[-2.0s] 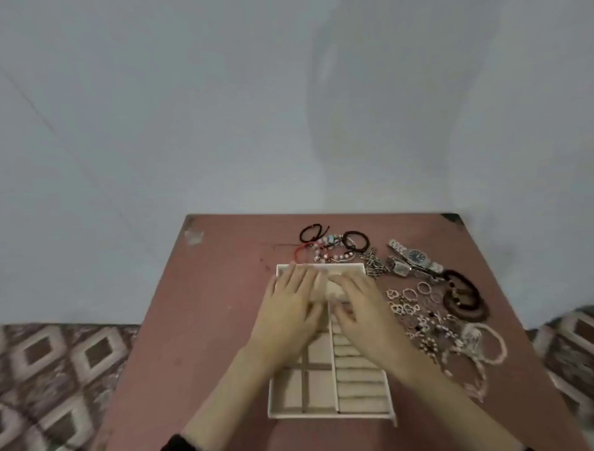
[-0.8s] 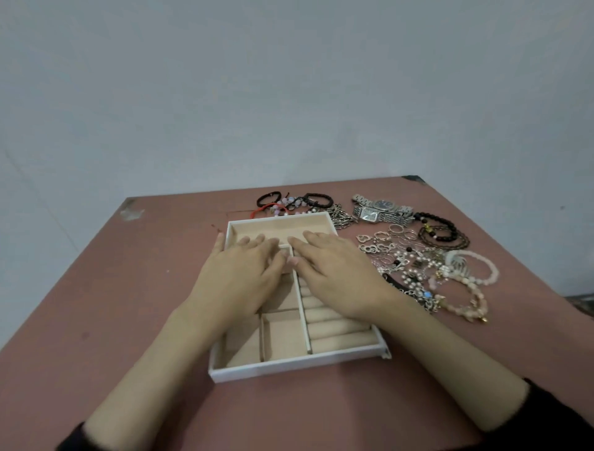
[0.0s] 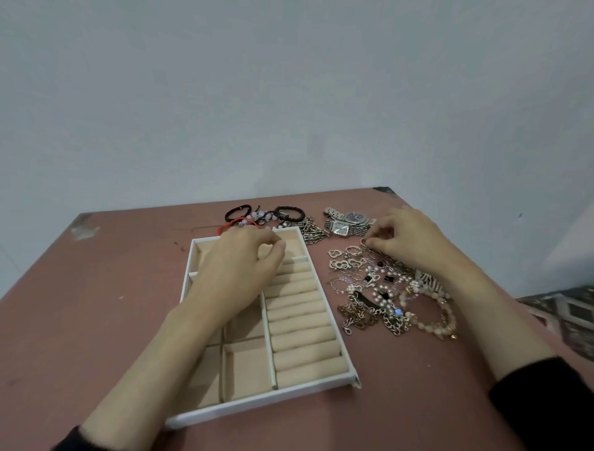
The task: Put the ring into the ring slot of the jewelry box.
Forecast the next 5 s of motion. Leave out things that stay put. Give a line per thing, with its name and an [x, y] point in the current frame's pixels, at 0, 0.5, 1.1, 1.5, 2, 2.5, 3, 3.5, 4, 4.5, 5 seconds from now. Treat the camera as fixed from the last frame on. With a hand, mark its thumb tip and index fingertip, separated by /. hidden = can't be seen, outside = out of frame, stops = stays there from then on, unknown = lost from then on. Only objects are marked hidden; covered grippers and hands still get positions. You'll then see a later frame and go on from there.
ridged metal ring: [354, 250] [354, 250] [313, 251] [279, 252] [279, 270] stops
ornate openwork ring: [366, 243] [364, 242] [369, 212] [303, 230] [296, 245] [292, 260] [293, 266] stops
left hand: [285, 235]/[285, 246] [351, 239]/[352, 240] [358, 226]/[351, 232] [278, 244]/[280, 255] [281, 261]/[286, 265] [279, 260]/[284, 260] [278, 259]/[285, 259] [279, 259]/[284, 261] [277, 260]/[283, 262] [270, 250]/[279, 250] [333, 252]/[344, 246]
right hand: [364, 237]/[363, 241] [359, 236]/[365, 245] [376, 200]/[371, 208] [305, 218]/[303, 227] [297, 232]/[296, 242] [293, 248]/[294, 256] [294, 251]/[298, 261] [290, 257]/[295, 262] [293, 259]/[290, 259] [304, 237]/[298, 239] [370, 226]/[362, 227]

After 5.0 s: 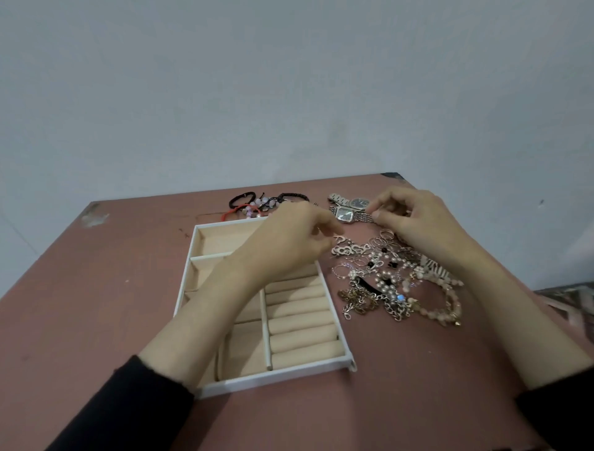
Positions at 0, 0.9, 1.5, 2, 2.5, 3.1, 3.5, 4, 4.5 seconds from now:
thin silver ring: hidden hidden hidden hidden [272, 245] [277, 275] [277, 276] [275, 278] [272, 280]
thin silver ring: hidden hidden [389, 210] [389, 207] [291, 231] [294, 244] [291, 248] [288, 269] [283, 277]
left hand: [334, 237]/[346, 232] [367, 229]/[371, 224] [392, 238]/[379, 231] [380, 222]/[374, 219] [272, 241]/[274, 242] [281, 272]/[283, 265] [277, 275]/[285, 270] [274, 275]/[283, 276] [267, 267]/[282, 268]
right hand: [373, 211]/[365, 212] [381, 228]/[386, 230] [390, 202]/[387, 211] [390, 199]/[388, 205] [287, 229]/[284, 228] [287, 240]/[283, 232] [284, 249]/[279, 235] [284, 267]/[281, 263] [285, 277]/[278, 275]

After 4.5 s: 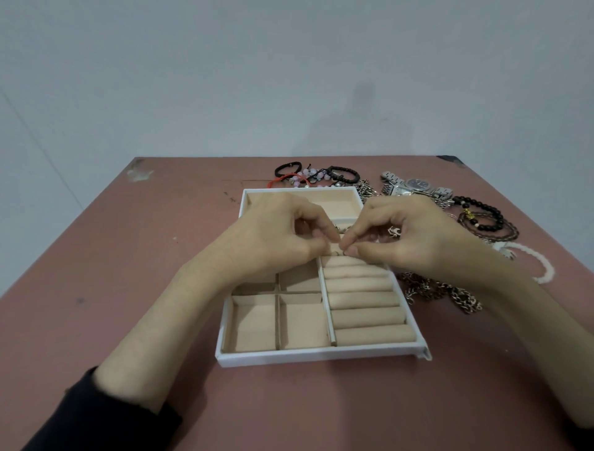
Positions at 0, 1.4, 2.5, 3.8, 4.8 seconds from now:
thin silver ring: hidden hidden hidden [414, 204] [335, 216]
thin metal ring: hidden hidden hidden [439, 216] [368, 239]
left hand: [326, 239]/[344, 241] [372, 209]/[383, 209] [445, 214]/[429, 220] [419, 191]/[409, 199] [337, 213]/[345, 200]
right hand: [345, 252]/[339, 249] [428, 177]/[427, 176] [457, 192]/[453, 196] [421, 215]/[432, 221] [361, 239]/[369, 237]

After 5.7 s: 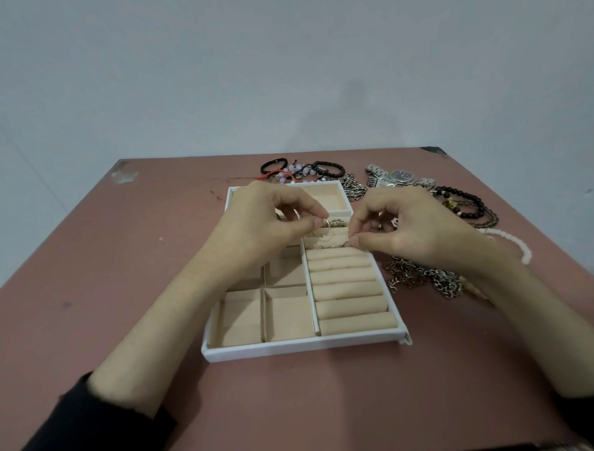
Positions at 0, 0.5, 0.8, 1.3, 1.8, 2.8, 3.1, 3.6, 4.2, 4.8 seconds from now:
thin silver ring: [323, 226] [318, 244] [322, 253] [322, 254] [324, 257] hidden hidden hidden hidden [320, 258]
thin silver ring: hidden hidden hidden hidden hidden hidden [431, 205] [445, 170] [446, 168] [358, 211]
left hand: [326, 221]/[333, 218] [333, 238]/[331, 231] [329, 250]/[328, 247] [329, 252]/[332, 248] [322, 254]/[334, 256] [411, 204]/[418, 199] [412, 200]/[418, 199] [430, 220]/[421, 214] [425, 197]/[420, 191] [330, 208]/[317, 208]
right hand: [349, 243]/[351, 241] [352, 197]/[348, 197] [353, 196]/[350, 196] [355, 195]/[351, 196] [358, 188]/[355, 194] [423, 205]/[433, 203] [423, 206]/[433, 204] [441, 163]/[449, 167] [444, 160]/[452, 163] [350, 208]/[359, 205]

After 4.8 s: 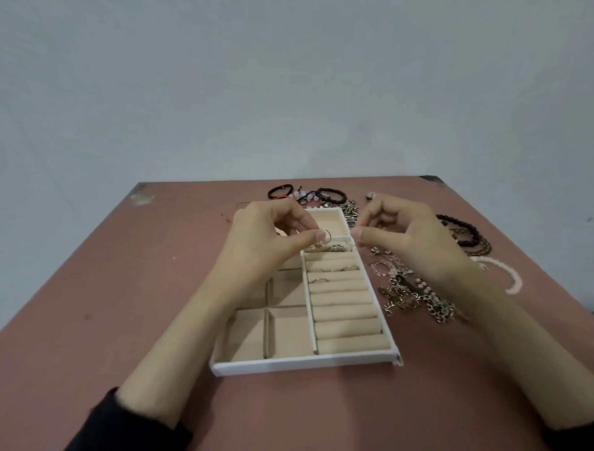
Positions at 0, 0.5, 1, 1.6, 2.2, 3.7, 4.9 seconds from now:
thin silver ring: [355, 238] [338, 275] [337, 278] [337, 279] hidden hidden hidden
thin silver ring: [324, 236] [327, 243] [325, 243] [325, 241] [356, 258] [347, 276] hidden
left hand: [330, 235]/[318, 234] [331, 240]/[321, 239] [330, 240]/[320, 240] [331, 240]/[319, 238] [363, 257]/[355, 254] [340, 269]/[370, 278] [386, 232]/[395, 230]
right hand: [348, 235]/[356, 233] [335, 276]/[343, 272] [339, 279]/[342, 278] [339, 278]/[340, 278] [376, 199]/[374, 213] [379, 198]/[375, 214] [396, 259]/[406, 257]

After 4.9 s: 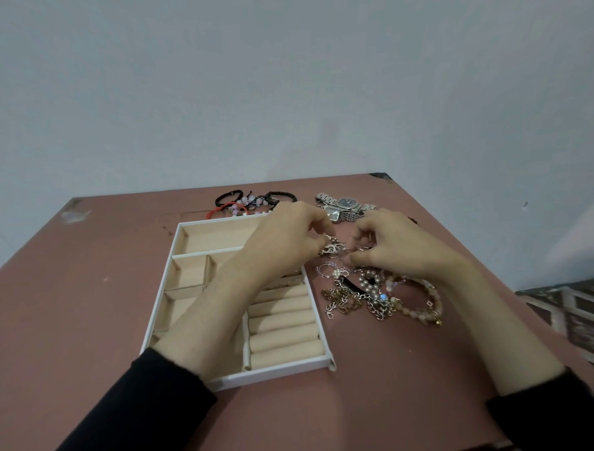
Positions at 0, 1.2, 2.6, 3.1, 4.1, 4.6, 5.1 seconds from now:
thin silver ring: hidden hidden [269, 244] [257, 281] [258, 298] stops
thin metal ring: hidden [351, 215] [303, 239] [284, 245] [285, 248] [280, 259] [274, 295]
left hand: [328, 234]/[337, 231] [340, 247]/[339, 247] [269, 241]/[274, 229] [265, 277]/[266, 273] [256, 292]/[271, 287] [259, 297]/[272, 297] [234, 252]/[249, 254]
right hand: [340, 259]/[348, 256] [353, 211]/[357, 215] [299, 236]/[305, 239] [280, 243]/[286, 245] [279, 246]/[287, 246] [275, 257]/[283, 258] [269, 299]/[277, 294]

